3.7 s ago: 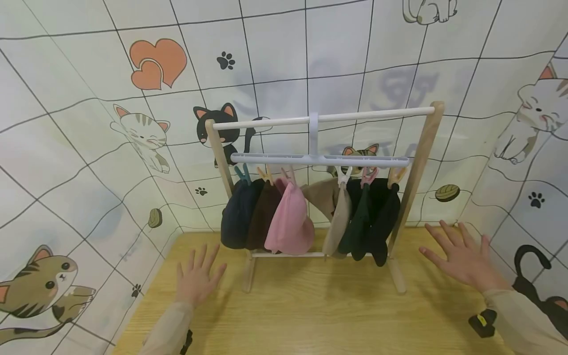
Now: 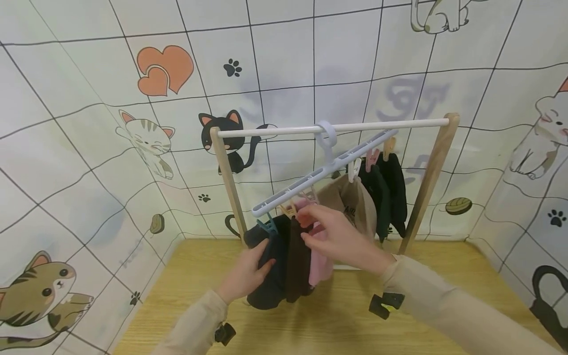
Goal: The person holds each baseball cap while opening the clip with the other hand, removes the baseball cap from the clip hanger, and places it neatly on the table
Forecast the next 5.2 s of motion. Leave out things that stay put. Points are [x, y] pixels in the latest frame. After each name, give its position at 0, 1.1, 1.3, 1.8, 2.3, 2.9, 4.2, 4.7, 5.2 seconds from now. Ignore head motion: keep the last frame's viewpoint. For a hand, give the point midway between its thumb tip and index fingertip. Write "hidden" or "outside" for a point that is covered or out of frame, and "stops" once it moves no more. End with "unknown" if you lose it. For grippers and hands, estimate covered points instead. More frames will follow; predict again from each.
navy baseball cap: [269, 264] [276, 283] [277, 283] [275, 278] [272, 279] [281, 286] [267, 310] [259, 310] [255, 311]
left hand: [279, 253] [290, 258] [289, 255] [283, 255] [279, 259] [285, 268] [264, 281] [256, 286] [249, 287]
right hand: [302, 228] [270, 225] [271, 221] [268, 216] [266, 215] [273, 213] [265, 216] [263, 210] [295, 179]

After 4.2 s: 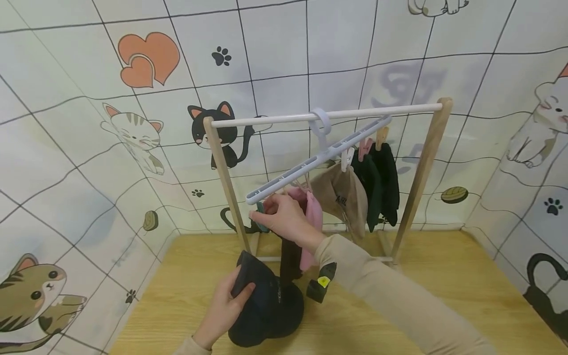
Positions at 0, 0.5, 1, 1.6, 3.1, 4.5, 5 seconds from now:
navy baseball cap: [264, 306] [256, 306] [251, 307] [248, 303] [246, 308] [259, 310] [259, 310]
brown baseball cap: [290, 258] [290, 258] [290, 258] [290, 258] [290, 258] [290, 258] [280, 226]
left hand: [260, 277] [252, 282] [245, 283] [231, 283] [213, 282] [267, 239] [275, 222]
right hand: [259, 212] [257, 205] [289, 173] [288, 172] [285, 169] stops

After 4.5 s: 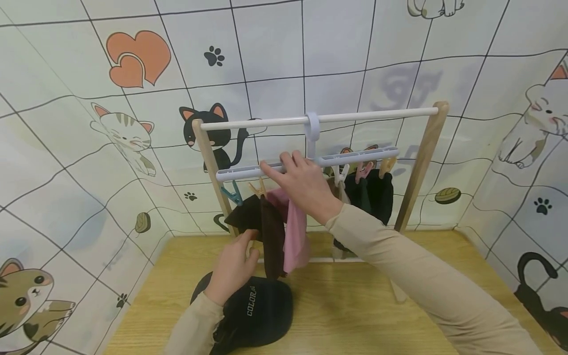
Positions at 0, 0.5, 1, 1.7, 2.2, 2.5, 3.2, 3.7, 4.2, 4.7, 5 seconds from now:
brown baseball cap: [270, 231] [272, 231] [272, 239] [271, 234] [269, 230] [268, 237] [278, 258] [279, 263] [272, 262] stops
left hand: [261, 241] [270, 224] [278, 218] [280, 227] [276, 230] [278, 234] [288, 242] [289, 243] [285, 245] stops
right hand: [277, 169] [278, 168] [277, 168] [281, 173] [278, 185] [275, 194] [274, 205] [273, 206] [266, 204] stops

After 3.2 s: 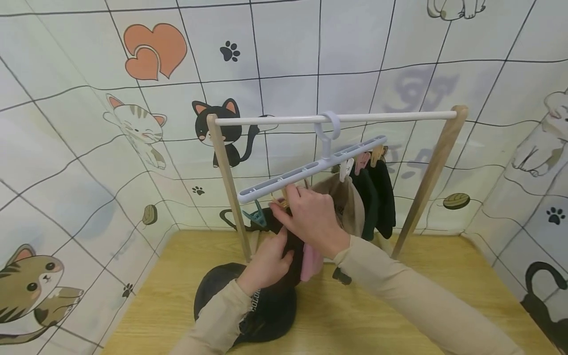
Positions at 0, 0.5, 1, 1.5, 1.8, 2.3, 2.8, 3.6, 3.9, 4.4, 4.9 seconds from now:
brown baseball cap: [293, 256] [295, 259] [290, 257] [288, 256] [290, 255] [289, 265] [287, 272] [285, 282] [282, 285] [280, 288] [272, 293]
left hand: [296, 240] [297, 241] [293, 243] [291, 244] [293, 245] [290, 256] [286, 265] [283, 271] [280, 271] [277, 273] [272, 274]
right hand: [285, 203] [283, 204] [276, 201] [275, 199] [275, 197] [273, 194] [273, 199] [267, 195] [277, 200] [298, 164] [285, 172]

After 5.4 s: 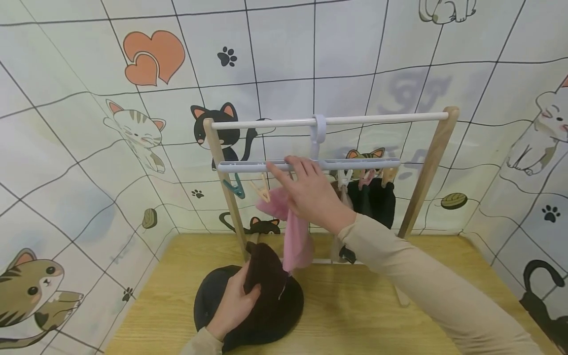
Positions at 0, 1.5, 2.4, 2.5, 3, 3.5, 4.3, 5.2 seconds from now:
brown baseball cap: [269, 293] [258, 294] [263, 291] [271, 307] stops
pink baseball cap: [296, 233] [296, 233] [296, 233] [296, 233] [296, 233] [299, 225] [300, 231] [306, 256]
left hand: [266, 271] [227, 276] [240, 256] [245, 255] [275, 240] [304, 225] [300, 220] [311, 226]
right hand: [280, 180] [283, 179] [280, 179] [283, 177] [295, 171] [297, 173] [294, 179] [299, 191]

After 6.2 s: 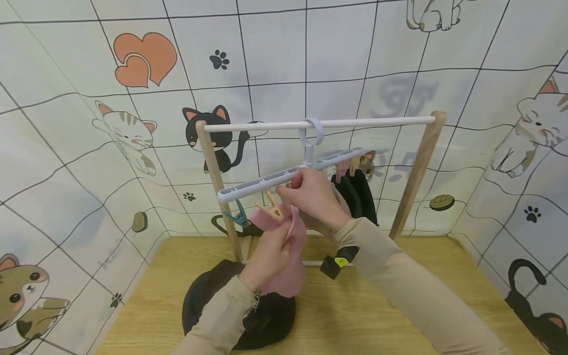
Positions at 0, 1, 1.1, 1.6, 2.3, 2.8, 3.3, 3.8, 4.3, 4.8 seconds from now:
pink baseball cap: [292, 256] [291, 254] [291, 253] [288, 272] [279, 285] [270, 286] [264, 292] [262, 301] [263, 304] [264, 305]
lavender clip hanger: [308, 168] [306, 167] [306, 167] [304, 167] [301, 167] [301, 166] [300, 166] [299, 166] [291, 166] [294, 167]
left hand: [300, 231] [292, 230] [293, 230] [287, 252] [276, 264] [262, 264] [250, 272] [236, 282] stops
right hand: [290, 192] [284, 186] [283, 185] [280, 179] [277, 178] [276, 182] [271, 186] [272, 192] [316, 172] [320, 174]

